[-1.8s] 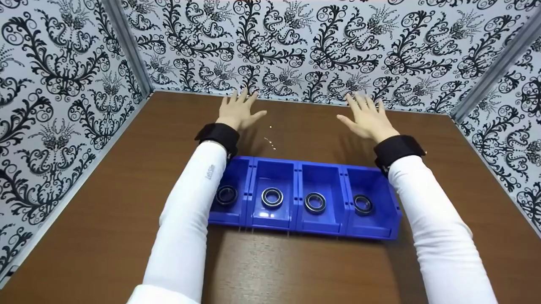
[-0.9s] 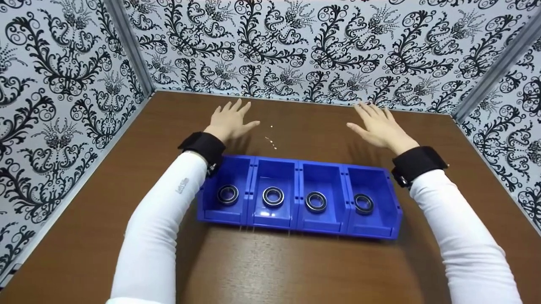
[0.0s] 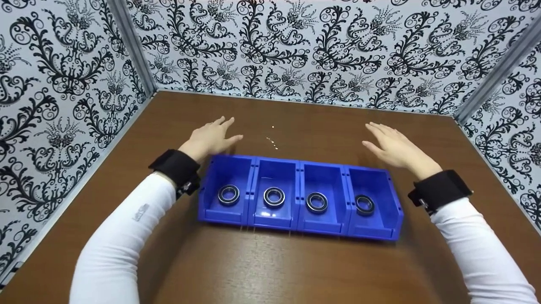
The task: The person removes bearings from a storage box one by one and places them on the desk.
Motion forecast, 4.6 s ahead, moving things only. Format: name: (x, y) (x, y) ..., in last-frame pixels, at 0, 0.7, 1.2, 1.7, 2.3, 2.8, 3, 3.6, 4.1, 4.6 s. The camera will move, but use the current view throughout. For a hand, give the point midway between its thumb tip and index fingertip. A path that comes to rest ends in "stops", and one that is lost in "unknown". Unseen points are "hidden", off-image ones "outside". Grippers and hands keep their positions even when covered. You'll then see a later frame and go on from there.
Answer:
left hand: (239, 128) (229, 143) (221, 155) (216, 168) (214, 174) stops
right hand: (367, 135) (379, 154) (386, 166) (390, 177) (388, 191) (388, 198) (388, 198) (393, 200) (391, 199) (394, 196)

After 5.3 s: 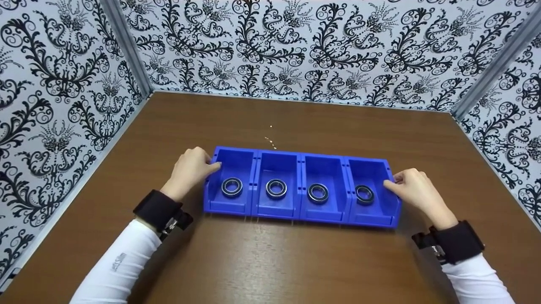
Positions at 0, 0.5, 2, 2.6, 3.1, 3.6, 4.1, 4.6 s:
blue four-compartment storage box: (301, 187) (301, 184) (302, 172) (302, 166) (302, 163) (303, 160) (303, 157) (304, 154)
black and silver ball bearing: (363, 194) (363, 191) (361, 180) (360, 174) (360, 170) (359, 167) (359, 165) (359, 161)
left hand: (213, 170) (215, 167) (222, 158) (225, 152) (226, 149) (227, 145) (229, 142) (230, 139)
right hand: (396, 188) (397, 184) (385, 173) (384, 163) (383, 159) (383, 161) (382, 158) (383, 155)

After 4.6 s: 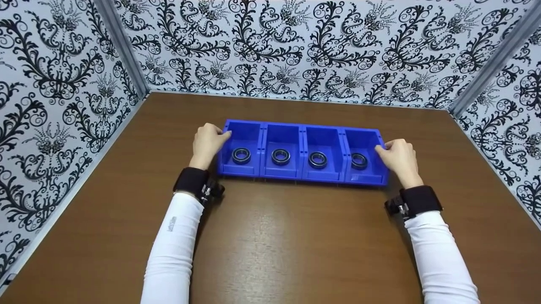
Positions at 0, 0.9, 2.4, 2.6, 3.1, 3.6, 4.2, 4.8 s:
right hand: (382, 154) (381, 149) (378, 144) (378, 145) (381, 144) (376, 143) (360, 152) (355, 156)

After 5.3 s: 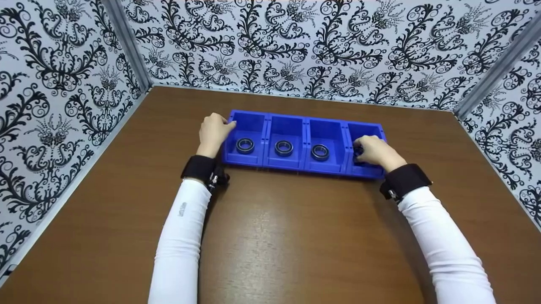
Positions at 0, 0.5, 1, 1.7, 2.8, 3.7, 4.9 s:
black and silver ball bearing: (360, 151) (360, 150) (359, 149) (360, 149) (361, 147) (364, 141) (367, 136)
right hand: (357, 156) (355, 157) (355, 158) (354, 158) (357, 152) (359, 146) (362, 140)

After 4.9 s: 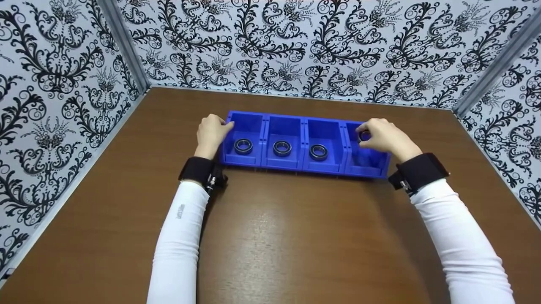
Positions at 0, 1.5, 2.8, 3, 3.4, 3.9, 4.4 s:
black and silver ball bearing: (365, 135) (368, 139) (372, 150) (373, 152) (374, 157) (374, 165) (375, 172)
right hand: (361, 140) (363, 144) (366, 155) (367, 157) (367, 163) (368, 171) (368, 178)

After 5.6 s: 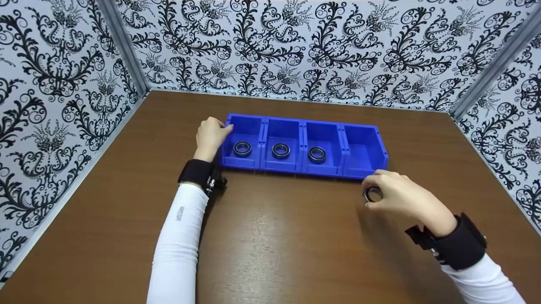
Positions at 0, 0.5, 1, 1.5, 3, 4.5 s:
black and silver ball bearing: (374, 194) (375, 204) (376, 211) (376, 219) (374, 228) (373, 229)
right hand: (367, 202) (368, 211) (368, 219) (370, 225) (367, 234) (367, 234)

